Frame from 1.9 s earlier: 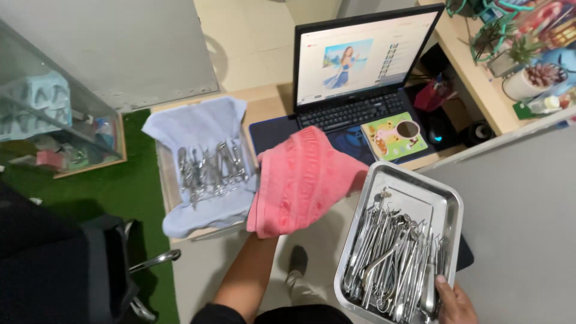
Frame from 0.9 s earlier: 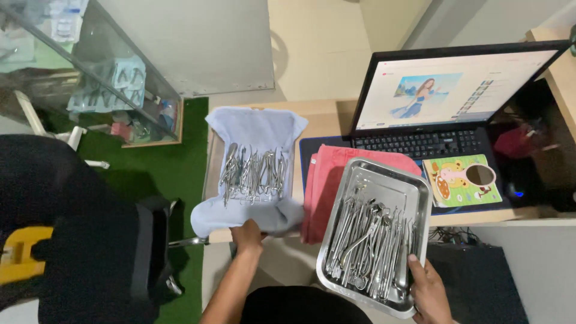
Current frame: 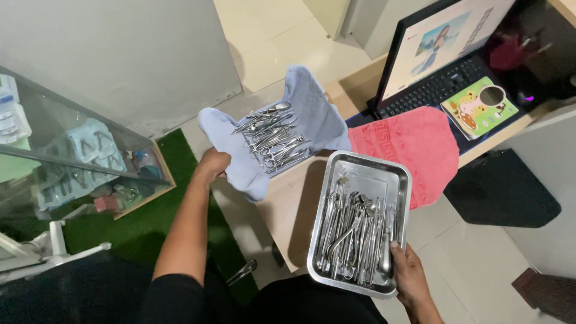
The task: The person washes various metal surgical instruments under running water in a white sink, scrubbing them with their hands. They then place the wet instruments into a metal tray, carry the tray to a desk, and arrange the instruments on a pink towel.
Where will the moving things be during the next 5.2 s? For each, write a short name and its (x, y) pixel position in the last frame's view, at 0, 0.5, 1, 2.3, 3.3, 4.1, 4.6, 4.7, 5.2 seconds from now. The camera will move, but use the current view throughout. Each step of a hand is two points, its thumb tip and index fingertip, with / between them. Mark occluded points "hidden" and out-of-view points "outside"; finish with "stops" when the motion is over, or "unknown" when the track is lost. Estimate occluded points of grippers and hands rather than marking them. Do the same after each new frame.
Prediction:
pink towel: (403, 153) (403, 153) (407, 123) (359, 126) (358, 123) (374, 128) stops
steel tray of dental instruments: (360, 223) (392, 219) (446, 196) (408, 127) (420, 150) (355, 172) (357, 178) (356, 179) (345, 183)
blue-cloth-lined container of instruments: (273, 135) (335, 81) stops
small steel pliers: (346, 236) (379, 223) (436, 193) (419, 117) (428, 144) (380, 170) (369, 174) (368, 175) (395, 167)
left hand: (228, 158)/(234, 153) (317, 194)/(317, 187) (366, 154)/(355, 150) (346, 169)/(324, 144) (369, 146)/(350, 122) (327, 181)/(349, 169) (327, 195)/(342, 180) (327, 196)/(344, 180) (322, 203)/(336, 185)
right hand: (394, 244)/(383, 241) (425, 242)/(413, 242) (482, 216)/(469, 215) (437, 124)/(433, 131) (454, 145)/(446, 153) (384, 169)/(392, 144) (370, 207)/(369, 155) (372, 206)/(366, 157) (385, 183)/(381, 177)

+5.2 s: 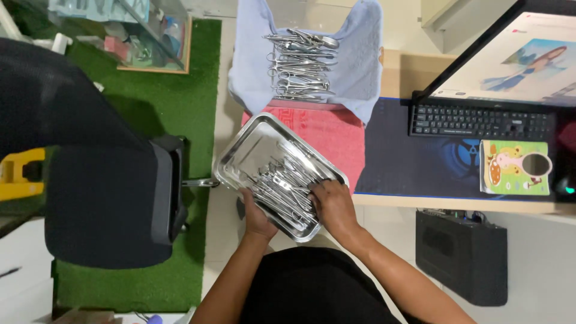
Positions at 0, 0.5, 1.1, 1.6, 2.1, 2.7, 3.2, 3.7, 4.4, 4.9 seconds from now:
pink towel: (315, 142) (315, 142) (315, 142) (315, 142) (285, 174) (307, 212) (293, 219) (294, 219) (311, 248) (311, 248)
steel tray of dental instruments: (279, 176) (259, 201) (263, 196) (341, 194) (382, 217) (382, 217) (372, 219) (393, 225) (409, 259) (403, 268)
blue-cloth-lined container of instruments: (302, 65) (302, 65) (302, 65) (302, 65) (302, 65) (302, 65) (302, 65) (302, 65) (302, 65) (341, 168)
small steel pliers: (295, 191) (301, 141) stops
left hand: (243, 187)/(270, 174) (222, 218)/(246, 199) (220, 209)/(248, 195) (291, 184)/(302, 192) (328, 232)/(329, 208) (332, 248)/(313, 211) (304, 260)/(301, 222) (299, 235)/(293, 195) (314, 280)/(326, 256) (317, 222)/(307, 215)
right hand: (312, 197)/(311, 188) (322, 142)/(316, 136) (310, 172)/(304, 173) (383, 198)/(375, 202) (421, 225)/(412, 233) (421, 220)/(411, 226) (412, 217)/(407, 222) (435, 233)/(444, 242) (396, 313)/(410, 315) (384, 317)/(402, 321)

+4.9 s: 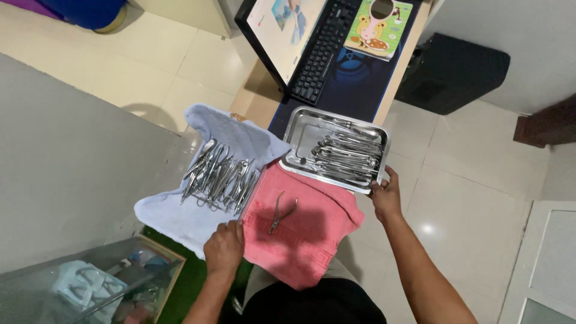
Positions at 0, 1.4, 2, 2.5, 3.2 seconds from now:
pink towel: (300, 225) (323, 232) (329, 278) stops
steel tray of dental instruments: (335, 149) (340, 166) (340, 166) (340, 166) hidden
blue-cloth-lined container of instruments: (219, 178) (234, 196) (234, 196) hidden hidden
left hand: (241, 222)/(234, 228) (321, 282)/(307, 242) (379, 319)/(379, 278) outside outside
right hand: (373, 182)/(384, 166) (349, 237)/(358, 216) outside outside outside

